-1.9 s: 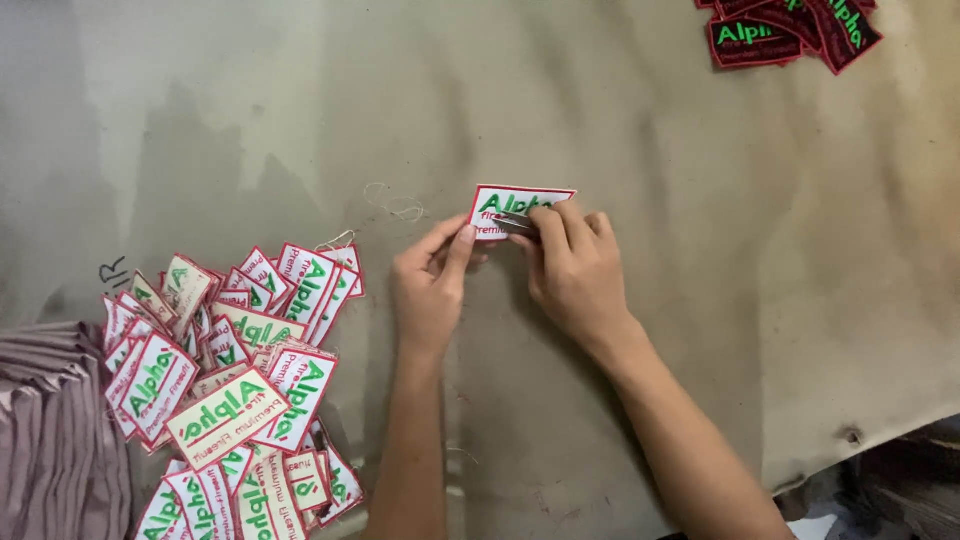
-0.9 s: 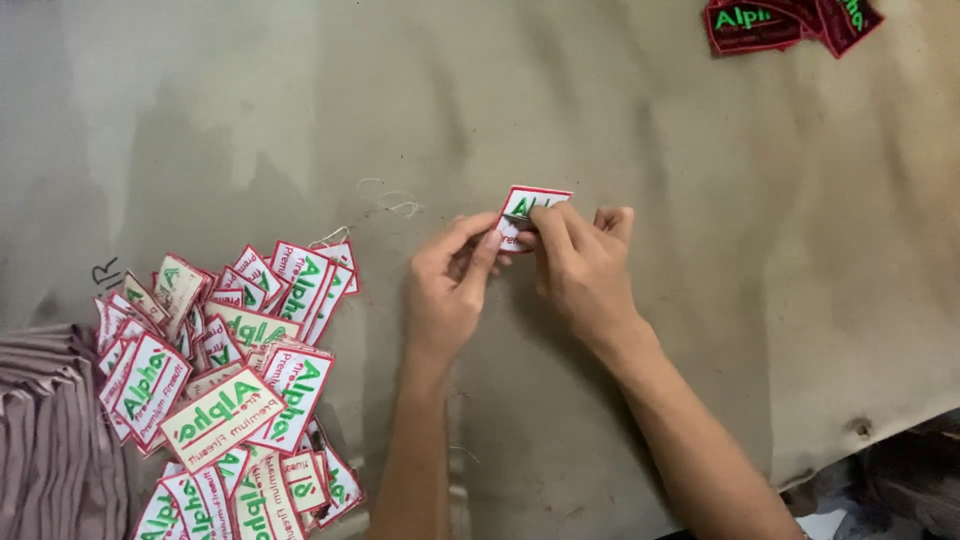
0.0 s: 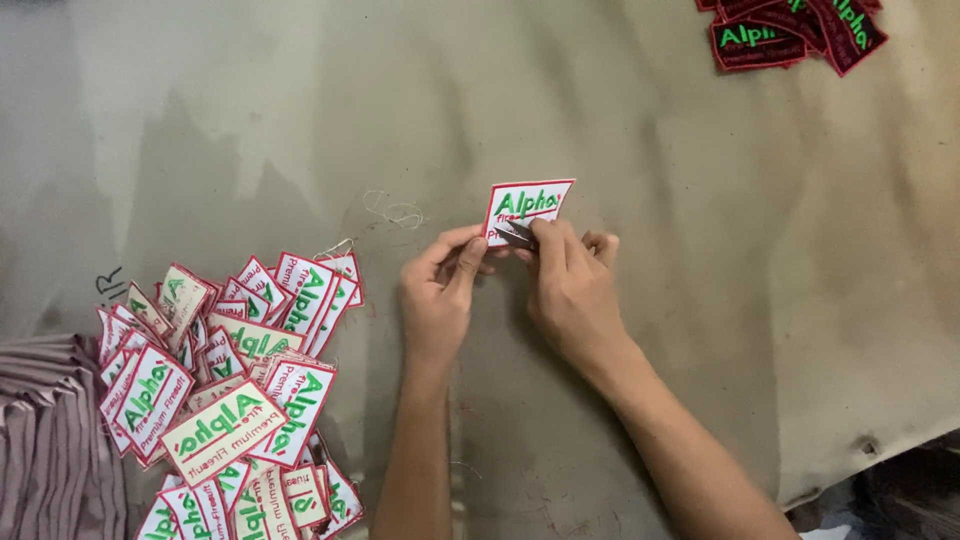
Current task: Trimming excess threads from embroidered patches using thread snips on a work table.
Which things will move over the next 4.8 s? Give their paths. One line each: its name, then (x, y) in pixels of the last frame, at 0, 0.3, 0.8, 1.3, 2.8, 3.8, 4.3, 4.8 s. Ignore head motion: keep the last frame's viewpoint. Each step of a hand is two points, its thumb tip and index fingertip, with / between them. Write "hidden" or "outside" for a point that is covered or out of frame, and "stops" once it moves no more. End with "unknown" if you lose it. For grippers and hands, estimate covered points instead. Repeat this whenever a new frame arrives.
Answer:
white embroidered Alpha patch with red border: (526, 212) (530, 220) (520, 221) (520, 226) (505, 220) (498, 207) (499, 204) (504, 212)
metal thread snips: (522, 237) (525, 235) (521, 241) (517, 248) (531, 241) (525, 250) (514, 256) (517, 255)
left hand: (481, 237)/(493, 229) (486, 241)/(500, 232) (476, 237)/(490, 234) (484, 240)/(496, 242) (470, 244)/(480, 235) (473, 243)/(471, 225) stops
right hand: (522, 247)/(526, 232) (519, 247)/(525, 235) (517, 254)/(520, 244) (512, 257)/(516, 254) (530, 254)/(531, 244) (514, 262)/(523, 240) (504, 269)/(517, 252) (507, 267)/(518, 250)

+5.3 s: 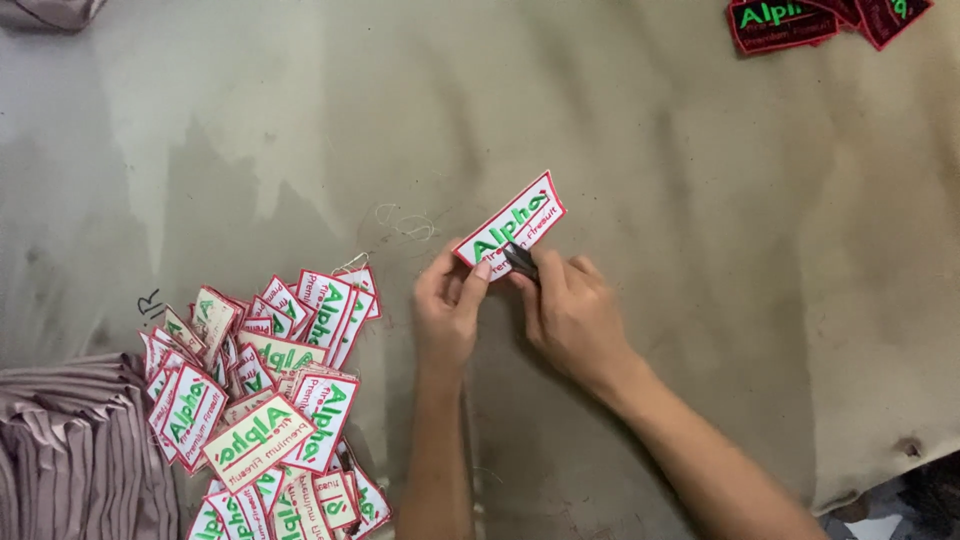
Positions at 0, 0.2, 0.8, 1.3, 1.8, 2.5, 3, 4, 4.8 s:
white embroidered Alpha patch with red border: (511, 228) (509, 233) (508, 235) (499, 224) (492, 224) (495, 230) (494, 232) (501, 236) (491, 207)
left hand: (489, 264)/(490, 243) (487, 268)/(490, 249) (489, 262)/(497, 247) (467, 257)/(474, 241) (451, 253)/(462, 231) (483, 265)/(470, 239) (483, 261)/(470, 238) (487, 257)/(484, 247) (454, 247)/(469, 220)

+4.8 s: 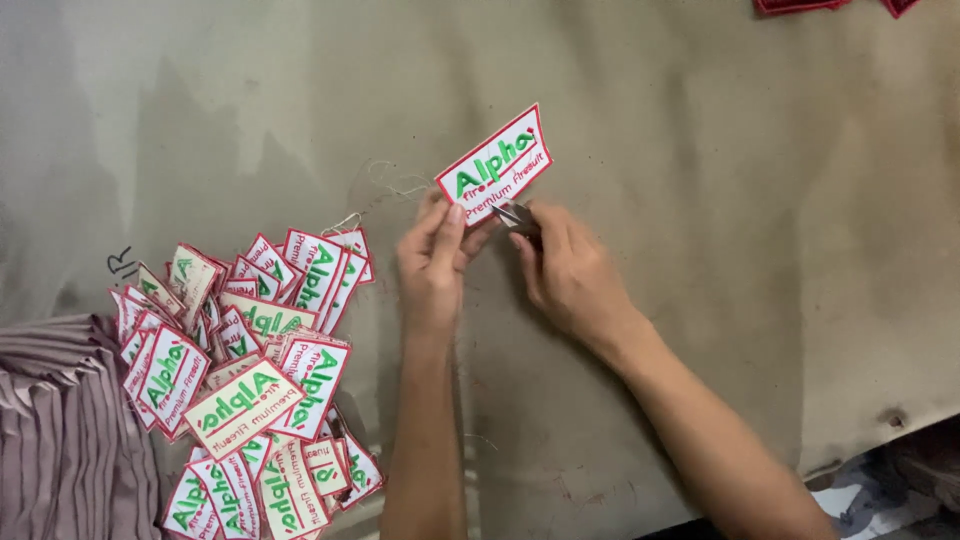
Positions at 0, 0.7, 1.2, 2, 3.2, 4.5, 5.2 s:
white embroidered Alpha patch with red border: (495, 166) (514, 164) (516, 165) (518, 159) (513, 161) (519, 169) (509, 167)
left hand: (456, 206)/(470, 181) (482, 213)/(491, 210) (477, 212)/(487, 214) (487, 213)/(491, 213) (485, 214)/(492, 218) (493, 224)/(488, 218) (487, 221)/(480, 209)

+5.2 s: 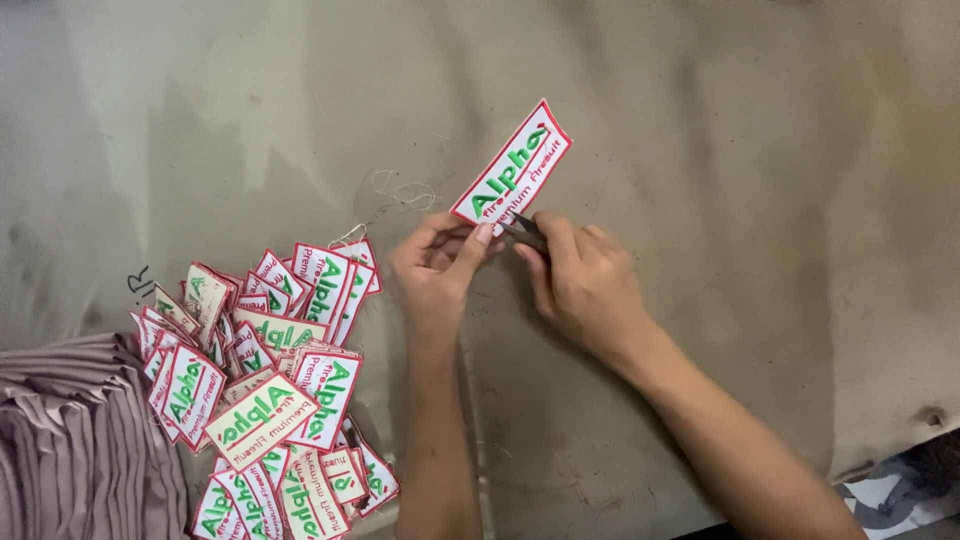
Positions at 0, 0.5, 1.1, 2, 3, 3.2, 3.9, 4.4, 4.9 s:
white embroidered Alpha patch with red border: (511, 171) (515, 171) (517, 171) (522, 181) (519, 195) (517, 197) (501, 195) (491, 205) (493, 200)
metal thread snips: (530, 234) (554, 235) (529, 236) (523, 239) (532, 238) (530, 240) (556, 225) (525, 244) (577, 225)
left hand: (491, 228)/(483, 215) (491, 223)/(484, 214) (493, 227)/(490, 216) (489, 232)/(487, 213) (477, 227)/(480, 213) (475, 225)/(480, 213) (462, 228)/(462, 205) (440, 214)/(448, 203) (468, 209)/(409, 172)
right hand: (520, 246)/(533, 225) (545, 243)/(553, 231) (519, 248)/(529, 235) (520, 248)/(528, 252) (517, 247)/(532, 233) (516, 246)/(531, 236) (539, 230)/(551, 219) (511, 253)/(528, 239) (532, 221)/(537, 230)

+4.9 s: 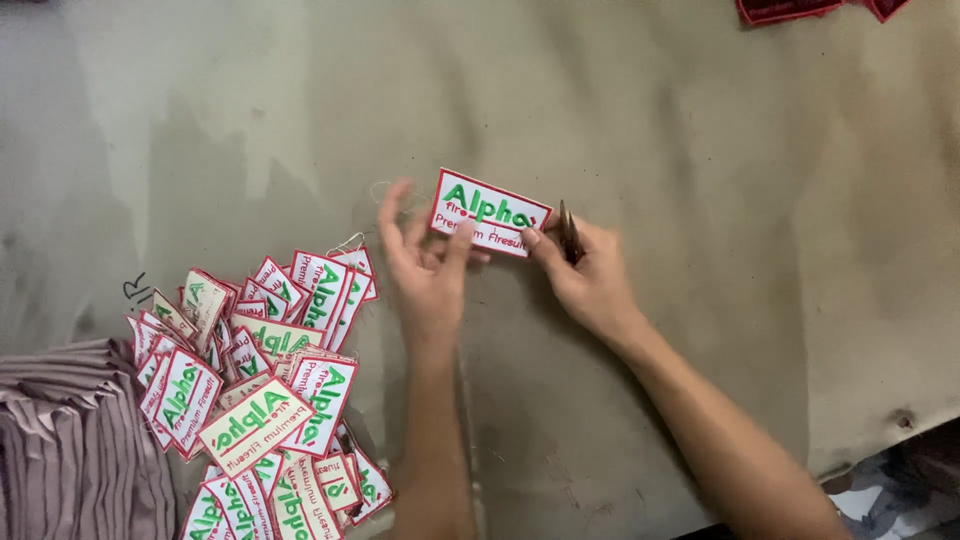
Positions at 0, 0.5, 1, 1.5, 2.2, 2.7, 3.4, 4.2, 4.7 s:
white embroidered Alpha patch with red border: (490, 213) (488, 220) (485, 210) (484, 210) (487, 212) (494, 206) (477, 223) (470, 213) (460, 214)
metal thread snips: (570, 237) (572, 246) (567, 242) (521, 247) (513, 258) (570, 231) (564, 244) (537, 229) (528, 231)
left hand: (467, 221)/(411, 186) (493, 240)/(483, 230) (471, 228)/(476, 230) (469, 227)/(475, 235) (478, 230)/(486, 240) (483, 240)/(487, 239) (503, 237)/(403, 193) (481, 228)/(447, 202) (473, 226)/(436, 204)
right hand: (528, 234)/(532, 242) (518, 242)/(517, 261) (532, 232)/(544, 225) (524, 262)/(535, 238) (515, 273)/(521, 263) (541, 238)/(527, 236) (511, 249)/(506, 248) (533, 240)/(543, 218) (529, 241)/(537, 225)

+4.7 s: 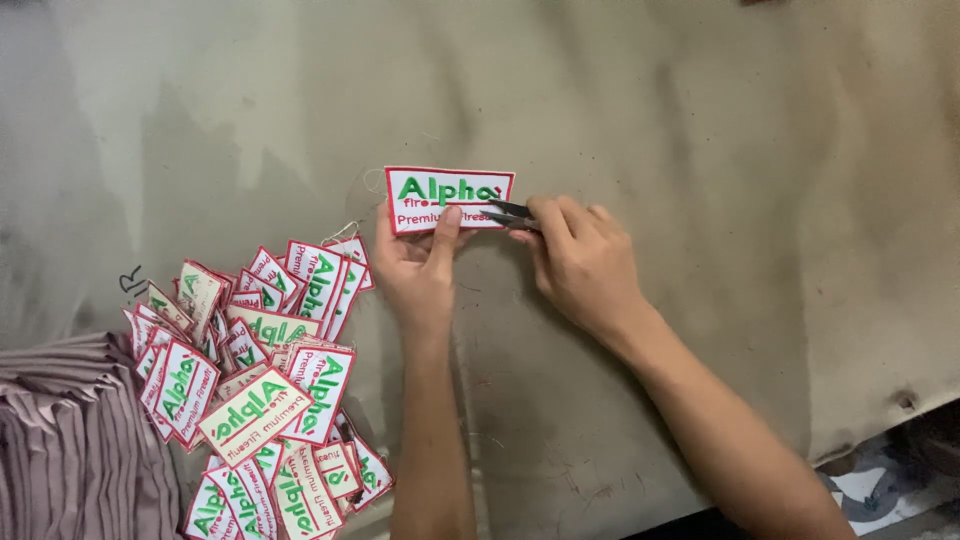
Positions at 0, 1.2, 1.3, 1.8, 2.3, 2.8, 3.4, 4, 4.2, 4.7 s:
metal thread snips: (519, 216) (515, 221) (514, 220) (514, 230) (513, 278) (509, 222) stops
left hand: (462, 211)/(425, 190) (462, 209)/(428, 190) (462, 208)/(425, 187) (463, 208)/(429, 192) (460, 213)/(431, 208) (449, 208)/(431, 203) (455, 209)/(436, 195) (453, 209)/(434, 196) (449, 209)/(430, 198) (473, 213)/(449, 203)
right hand: (520, 226)/(529, 210) (513, 233)/(519, 221) (512, 234)/(518, 220) (517, 238)/(523, 234) (478, 292)/(488, 196) (503, 239)/(508, 208) (503, 235)/(506, 207) (506, 238)/(507, 216) stops

